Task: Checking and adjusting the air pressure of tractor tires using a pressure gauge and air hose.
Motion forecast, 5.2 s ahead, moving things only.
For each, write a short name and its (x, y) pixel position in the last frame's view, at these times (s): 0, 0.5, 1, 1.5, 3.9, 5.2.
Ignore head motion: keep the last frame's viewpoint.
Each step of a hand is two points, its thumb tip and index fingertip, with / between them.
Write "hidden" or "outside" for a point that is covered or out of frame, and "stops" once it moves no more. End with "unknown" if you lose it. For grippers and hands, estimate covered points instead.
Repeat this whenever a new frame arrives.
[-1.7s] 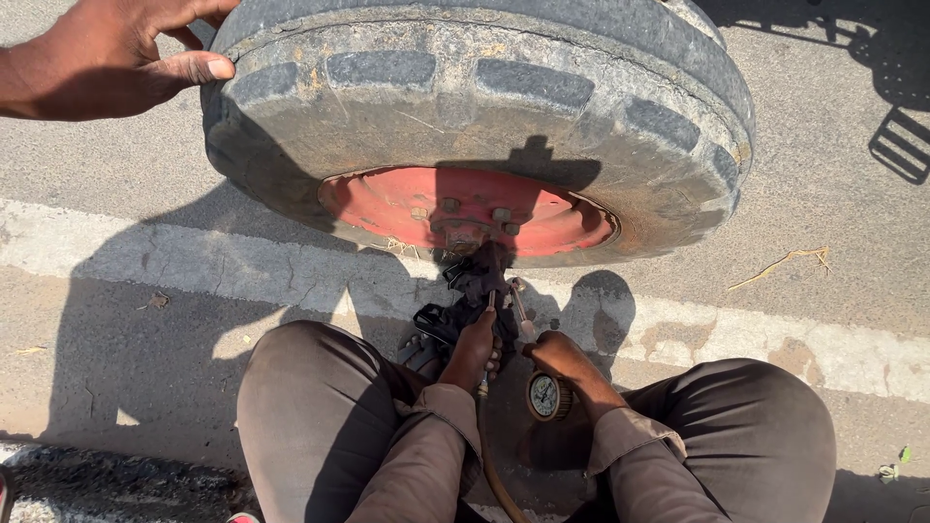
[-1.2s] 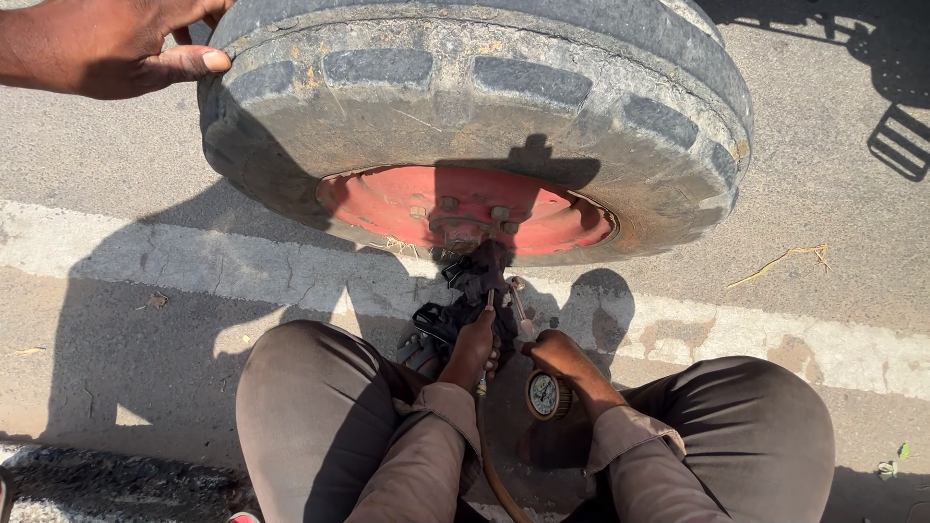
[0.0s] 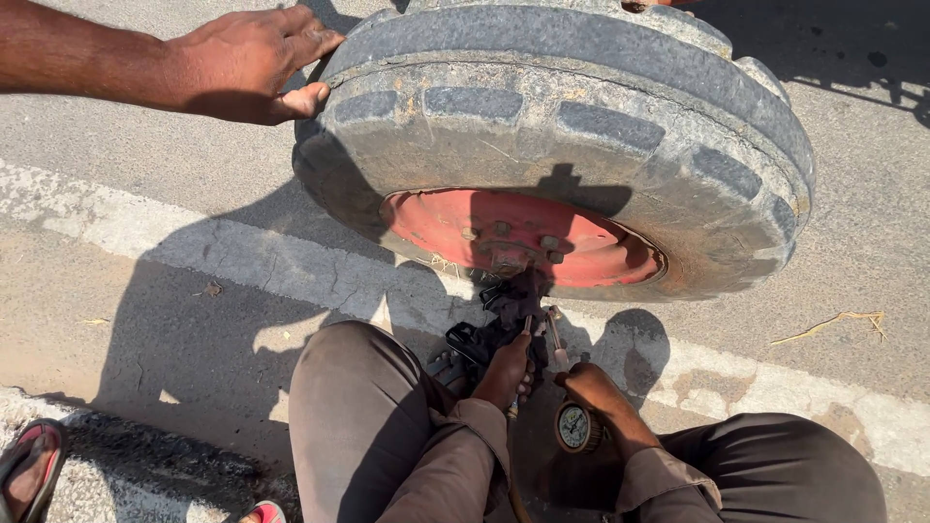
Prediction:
dial tire pressure gauge with metal stem: (574, 418) (572, 416) (561, 402) (540, 373) hidden (514, 311)
yellow air hose with metal nozzle: (513, 472) (510, 470) (501, 476) (505, 463) (517, 470) (509, 436)
left hand: (527, 328)/(532, 364) (523, 331)/(528, 365) (518, 335)/(522, 370) (489, 325)/(503, 358) (480, 320)/(489, 336) (451, 333)/(465, 343)
right hand: (555, 376)/(568, 387) (554, 372)/(568, 381) (557, 349)/(560, 358) (544, 323)/(536, 341) outside/(725, 519) (545, 282)/(540, 271)

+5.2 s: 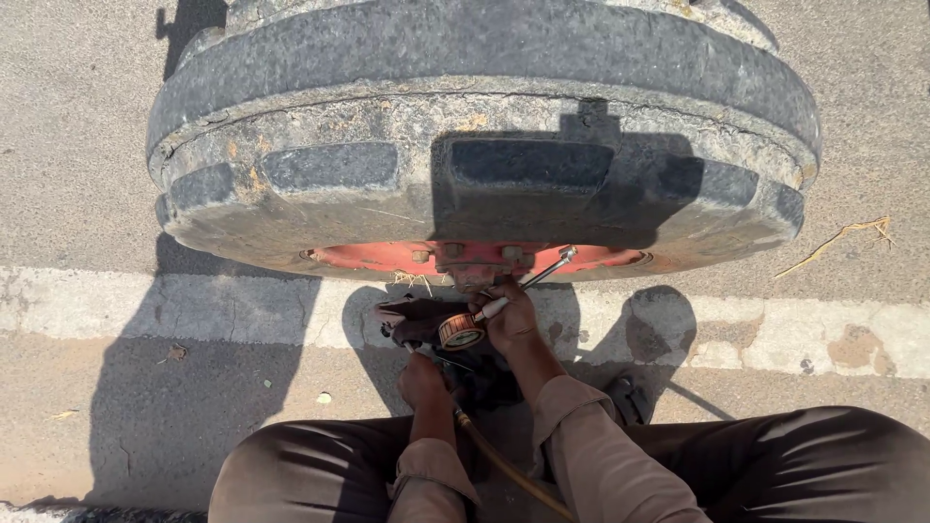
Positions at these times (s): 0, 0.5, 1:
dial tire pressure gauge with metal stem: (468, 327) (473, 333) (581, 451)
yellow air hose with metal nozzle: (494, 458) (495, 459) (537, 470)
left hand: (410, 357)/(428, 365) (418, 349)/(435, 355) (435, 334)/(445, 340)
right hand: (497, 285)/(490, 273) (497, 293)/(507, 272) (555, 479)/(592, 468)

